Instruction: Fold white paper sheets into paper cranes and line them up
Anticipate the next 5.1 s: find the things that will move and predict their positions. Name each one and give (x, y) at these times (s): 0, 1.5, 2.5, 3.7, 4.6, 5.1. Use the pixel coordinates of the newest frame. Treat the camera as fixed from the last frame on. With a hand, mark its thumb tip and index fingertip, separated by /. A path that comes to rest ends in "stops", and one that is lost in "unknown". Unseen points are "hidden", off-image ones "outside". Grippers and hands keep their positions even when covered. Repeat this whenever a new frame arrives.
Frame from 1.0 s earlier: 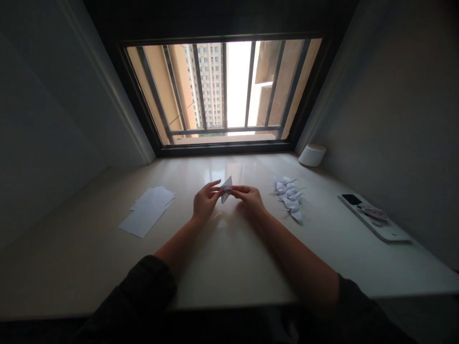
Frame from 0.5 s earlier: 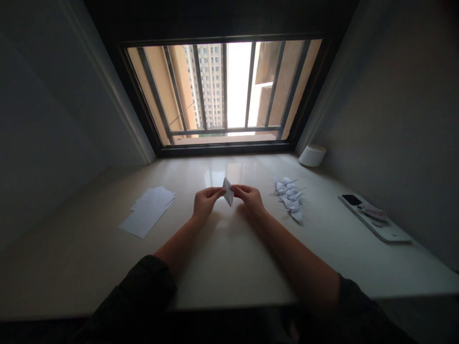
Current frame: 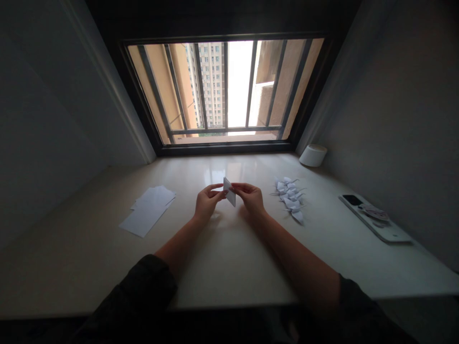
partly folded white paper crane: (229, 191) (224, 194) (226, 190) (229, 188) (237, 186) (245, 184)
left hand: (226, 192)/(223, 185) (222, 187)/(224, 188) (211, 181)/(214, 180) (228, 193)/(229, 195) (234, 198)/(234, 201) (237, 204)/(233, 207)
right hand: (232, 188)/(232, 184) (225, 195)/(227, 201) (227, 191)/(229, 198) (235, 186)/(234, 193) (238, 183)/(237, 189) (248, 179)/(245, 186)

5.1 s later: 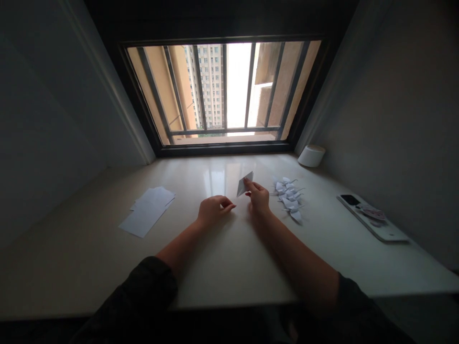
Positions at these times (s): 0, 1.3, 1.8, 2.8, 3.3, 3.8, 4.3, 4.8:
partly folded white paper crane: (245, 184) (235, 188) (231, 188) stops
left hand: (236, 205)/(232, 207) (236, 201)/(237, 201) (234, 197)/(234, 200) (230, 193)/(231, 196) (222, 189)/(223, 186) (227, 192)/(226, 184) stops
right hand: (247, 179)/(244, 187) (236, 184)/(235, 190) (233, 187)/(232, 195) (233, 186)/(230, 192) (228, 197)/(224, 184) stops

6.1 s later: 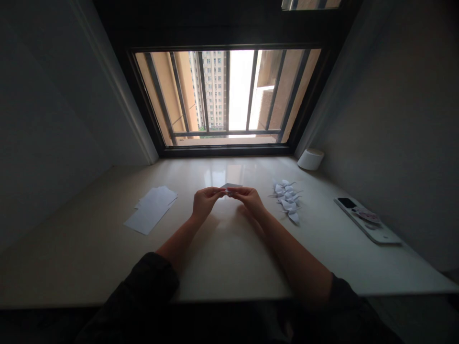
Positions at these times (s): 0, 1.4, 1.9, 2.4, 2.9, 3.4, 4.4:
left hand: (225, 193)/(225, 189) (226, 191)/(225, 188) (225, 192)/(224, 188) (219, 186)/(217, 184) (225, 191)/(223, 185) (225, 190)/(223, 184) (226, 192)/(221, 181)
right hand: (231, 194)/(228, 189) (232, 189)/(232, 186) stops

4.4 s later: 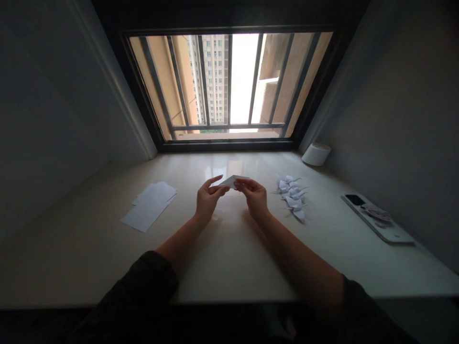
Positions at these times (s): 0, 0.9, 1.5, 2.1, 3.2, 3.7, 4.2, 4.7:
left hand: (229, 187)/(223, 176) (229, 187)/(226, 177) (229, 188)/(231, 191) (231, 189)/(232, 192) (225, 186)/(215, 176) (230, 188)/(229, 178) (229, 187)/(229, 181) (226, 187)/(227, 186)
right hand: (237, 184)/(238, 181) (239, 183)/(240, 180) (234, 187)/(243, 186) (238, 184)/(247, 187) (233, 185)/(233, 183) (233, 188)/(232, 179) (233, 188)/(231, 184) (232, 189)/(230, 186)

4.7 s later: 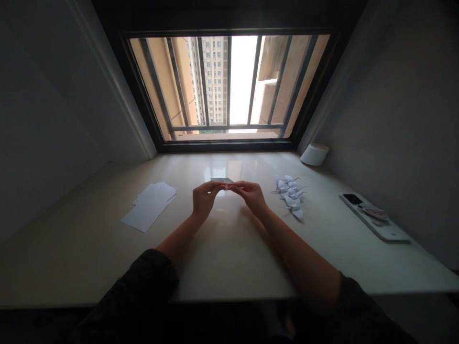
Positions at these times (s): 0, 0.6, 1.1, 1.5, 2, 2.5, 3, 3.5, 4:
left hand: (226, 186)/(227, 185) (222, 184)/(222, 184) (224, 186)/(222, 183) (222, 184)/(221, 184) (223, 184)/(222, 183) (222, 183)/(221, 182) (224, 185)/(222, 183) (226, 184)/(210, 186) (224, 184)/(209, 187)
right hand: (231, 188)/(229, 185) (231, 187)/(231, 184) (232, 187)/(231, 184) (231, 188)/(231, 184) (232, 188)/(233, 182) (232, 188)/(232, 182) (232, 187)/(233, 181) (233, 186)/(233, 181) (232, 186)/(236, 178)

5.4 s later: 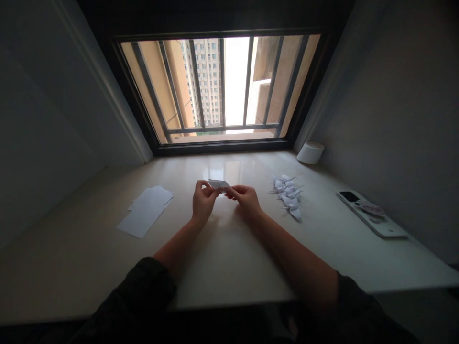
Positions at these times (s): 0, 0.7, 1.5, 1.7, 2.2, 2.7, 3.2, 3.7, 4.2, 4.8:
left hand: (222, 190)/(210, 188) (219, 187)/(206, 182) (224, 190)/(223, 182) stops
right hand: (227, 189)/(226, 191) (226, 190)/(224, 190) (228, 189)/(227, 182) (226, 191)/(227, 179) (227, 191)/(227, 186) (227, 192)/(226, 186) (228, 190)/(228, 185) (228, 190)/(229, 185) stops

